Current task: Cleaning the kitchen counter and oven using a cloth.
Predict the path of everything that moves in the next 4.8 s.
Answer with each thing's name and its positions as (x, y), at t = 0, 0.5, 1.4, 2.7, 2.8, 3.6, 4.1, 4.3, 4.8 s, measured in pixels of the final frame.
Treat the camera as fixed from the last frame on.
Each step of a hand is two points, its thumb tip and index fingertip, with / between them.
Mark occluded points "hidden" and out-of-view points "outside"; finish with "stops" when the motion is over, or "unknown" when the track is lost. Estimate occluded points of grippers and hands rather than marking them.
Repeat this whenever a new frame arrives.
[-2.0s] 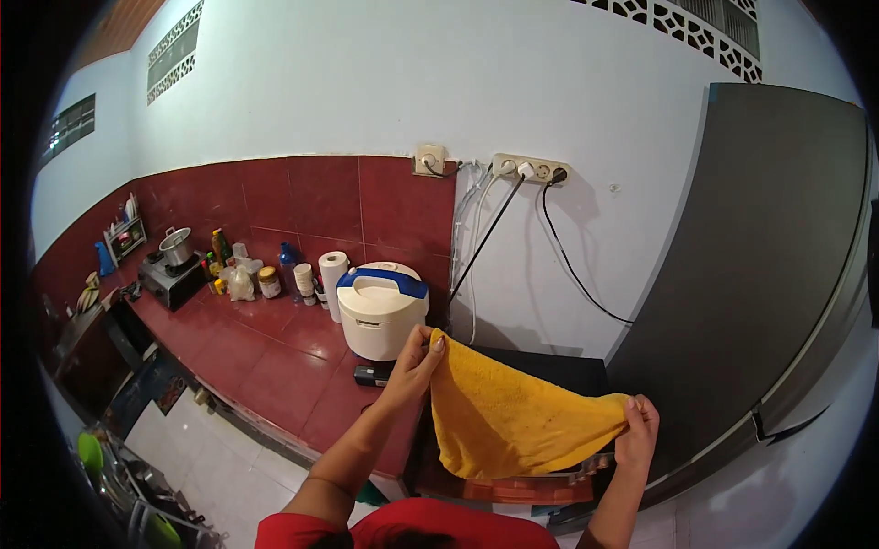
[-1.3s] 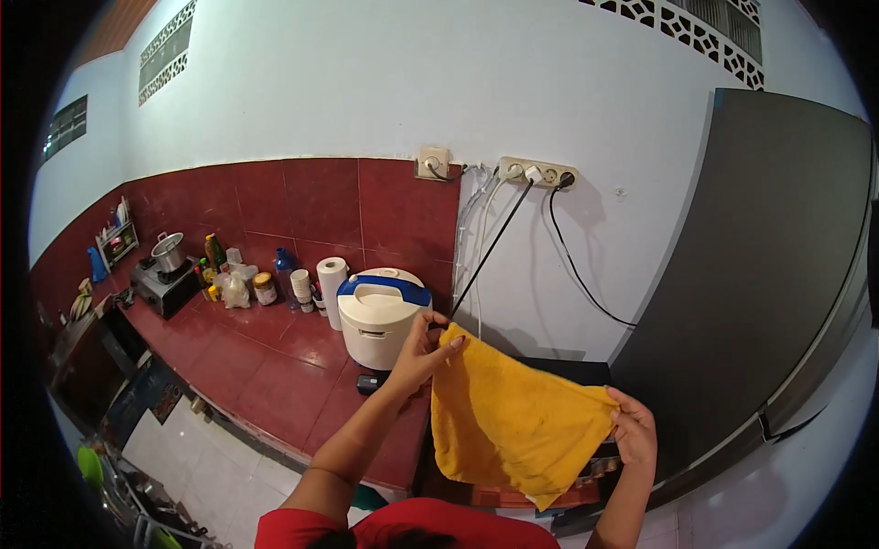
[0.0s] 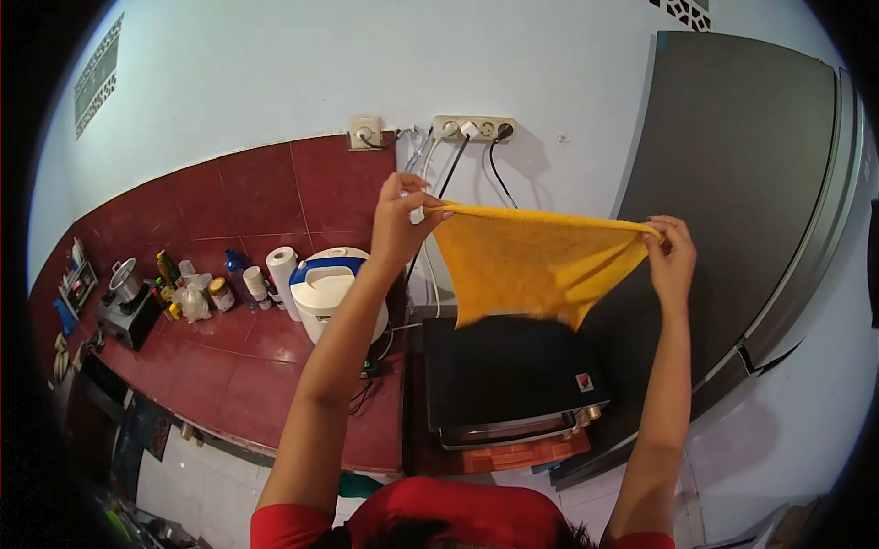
yellow cloth: (529, 261) (509, 378) (501, 373) (490, 375) (518, 357) (462, 346) (573, 350) (525, 363) (538, 374)
left hand: (441, 221)/(434, 213) (441, 401)/(436, 396) (491, 416)/(494, 371) (441, 400)/(428, 377) (445, 402)/(431, 378) unknown
right hand: (643, 240)/(645, 232) (594, 387)/(593, 381) (518, 377)/(538, 354) (466, 380)/(478, 352) (498, 357)/(513, 336) (441, 345)/(451, 323) (557, 339)/(576, 328) (500, 362)/(518, 342) (514, 374)/(529, 353)

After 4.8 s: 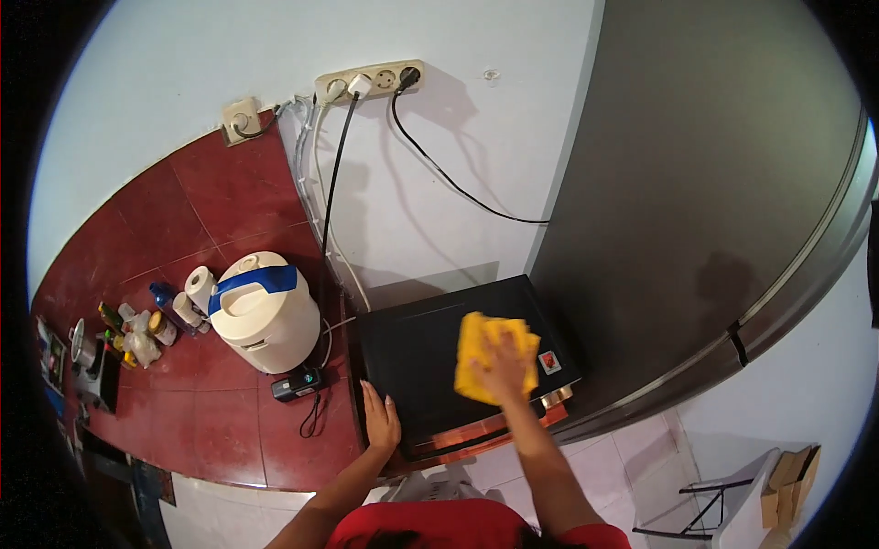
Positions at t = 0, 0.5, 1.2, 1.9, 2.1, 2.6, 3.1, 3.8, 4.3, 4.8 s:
yellow cloth: (496, 358) (409, 353) (534, 319) (487, 368) (475, 379) (435, 400) (379, 425) (261, 445) (253, 434) (195, 405)
left hand: (386, 400)/(363, 384) (382, 403)/(361, 391) (384, 400)/(361, 388) (383, 397)/(361, 382) (386, 411)/(363, 396) (313, 506)/(291, 497) (271, 521)/(255, 518) (235, 519)/(224, 520) (199, 479)/(184, 477) (171, 455)/(161, 453)
right hand: (469, 362)/(482, 334) (382, 365)/(397, 329) (514, 313)/(535, 295) (451, 380)/(480, 341) (439, 396)/(466, 353) (416, 413)/(422, 379) (374, 431)/(371, 411) (256, 469)/(246, 432) (246, 454)/(237, 419) (190, 421)/(185, 391)

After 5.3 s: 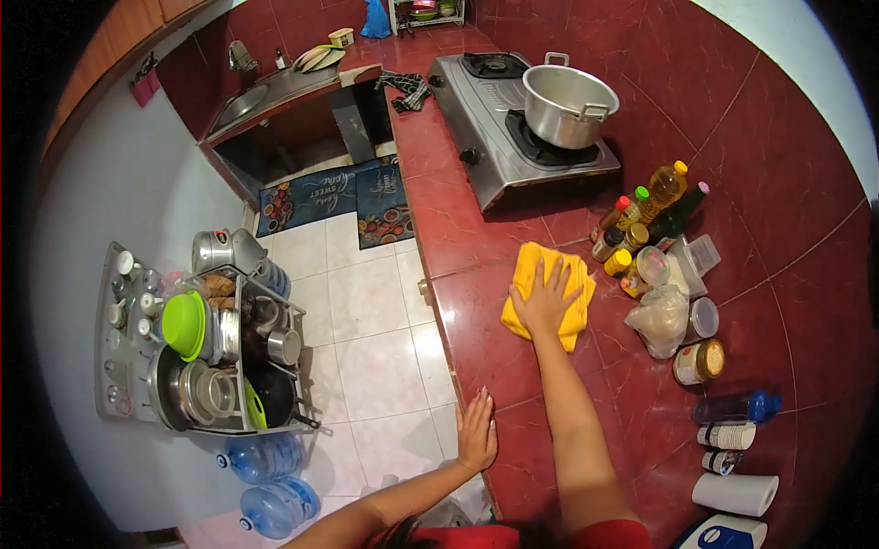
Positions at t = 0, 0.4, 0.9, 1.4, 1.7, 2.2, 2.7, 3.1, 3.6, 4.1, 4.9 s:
yellow cloth: (548, 295) (501, 388) (520, 308) (549, 441) (608, 522) outside outside outside outside outside hidden
left hand: (493, 422)/(490, 395) (448, 420)/(437, 394) (417, 430)/(408, 406) (432, 489)/(425, 465) (505, 521)/(506, 499) outside/(616, 541) unknown
right hand: (514, 289)/(544, 261) (471, 406)/(476, 364) (487, 314)/(503, 278) (516, 446)/(538, 415) (580, 519)/(613, 501) outside outside outside outside outside unknown

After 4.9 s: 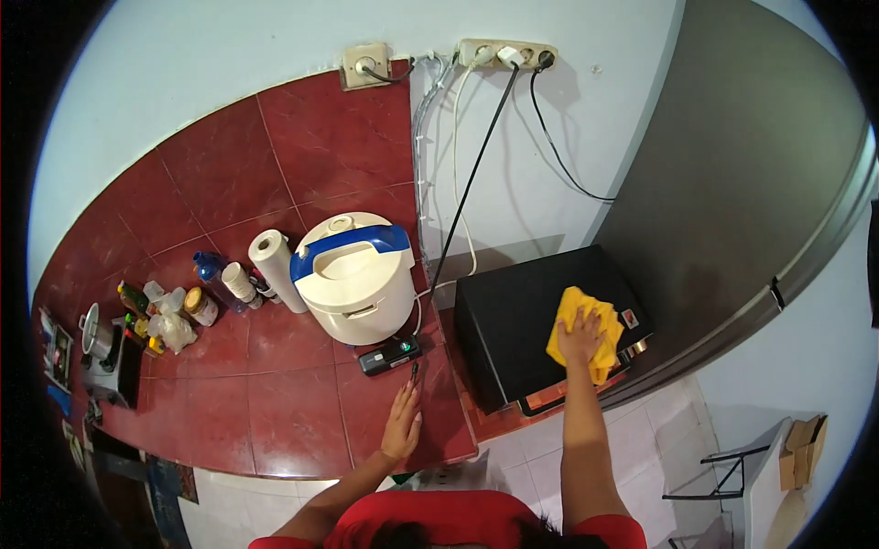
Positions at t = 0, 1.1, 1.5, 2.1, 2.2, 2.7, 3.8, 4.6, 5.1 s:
yellow cloth: (585, 334) (587, 285) (505, 305) (583, 275) (539, 295) (584, 267) (602, 302) (611, 309) (535, 285)
left hand: (418, 417)/(415, 391) (501, 355)/(483, 332) (488, 354)/(467, 335) (483, 353)/(459, 339) (480, 353)/(457, 340) (477, 350)/(457, 346) (476, 351)/(456, 339) stops
right hand: (559, 320)/(581, 306) (560, 276)/(579, 259) (484, 316)/(485, 285) (548, 277)/(565, 254) (511, 308)/(522, 276) (558, 267)/(569, 248) (577, 303)/(592, 281) (584, 303)/(603, 284) (513, 295)/(519, 266)

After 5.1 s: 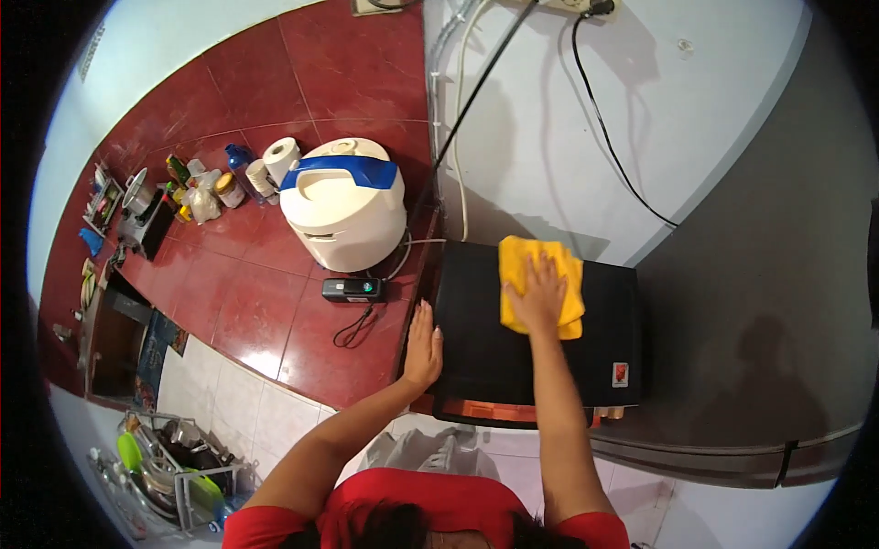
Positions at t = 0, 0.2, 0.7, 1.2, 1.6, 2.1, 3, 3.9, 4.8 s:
yellow cloth: (541, 285) (614, 297) (557, 334) (483, 374) (337, 399) (257, 420) (244, 315) (167, 280) (181, 270)
left hand: (437, 331)/(426, 304) (436, 329)/(426, 303) (439, 332)/(430, 304) (335, 411)/(328, 388) (288, 426)/(290, 410) (230, 423)/(246, 414) (206, 377)/(212, 377) (186, 365)/(191, 362) (185, 362)/(190, 359)
right hand: (510, 285)/(534, 256) (587, 285)/(613, 267) unknown

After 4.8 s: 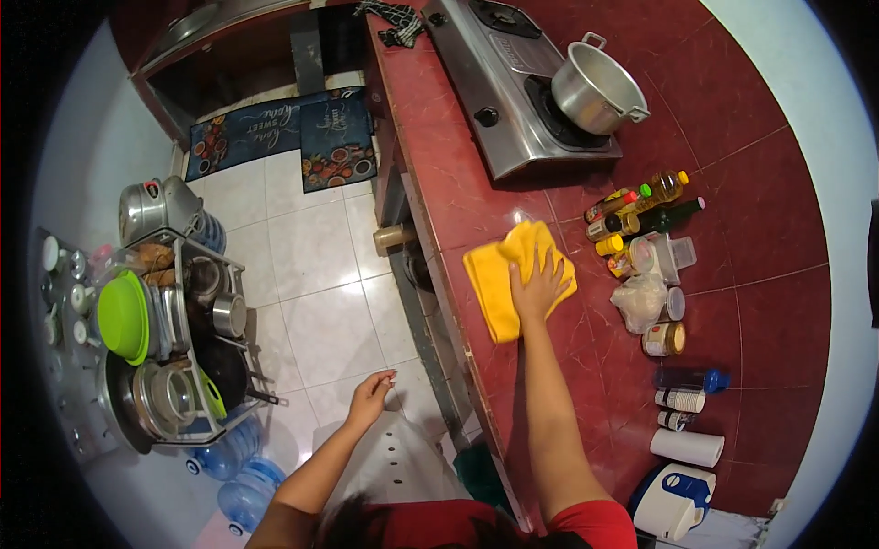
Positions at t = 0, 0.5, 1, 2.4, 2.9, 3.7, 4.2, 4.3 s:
yellow cloth: (518, 279) (481, 348) (486, 361) (610, 410) (574, 467) outside (551, 548) hidden
left hand: (387, 380)/(393, 373) (397, 392)/(404, 384) (413, 423)/(420, 414) (539, 397)/(548, 367) (538, 392)/(545, 363) (576, 478)/(596, 466) (575, 481)/(592, 471) (575, 482)/(591, 472)
right hand: (513, 269)/(539, 248) (458, 351)/(472, 310) (467, 363)/(485, 325) (608, 402)/(633, 389) (573, 456)/(600, 456) outside (554, 543)/outside unknown

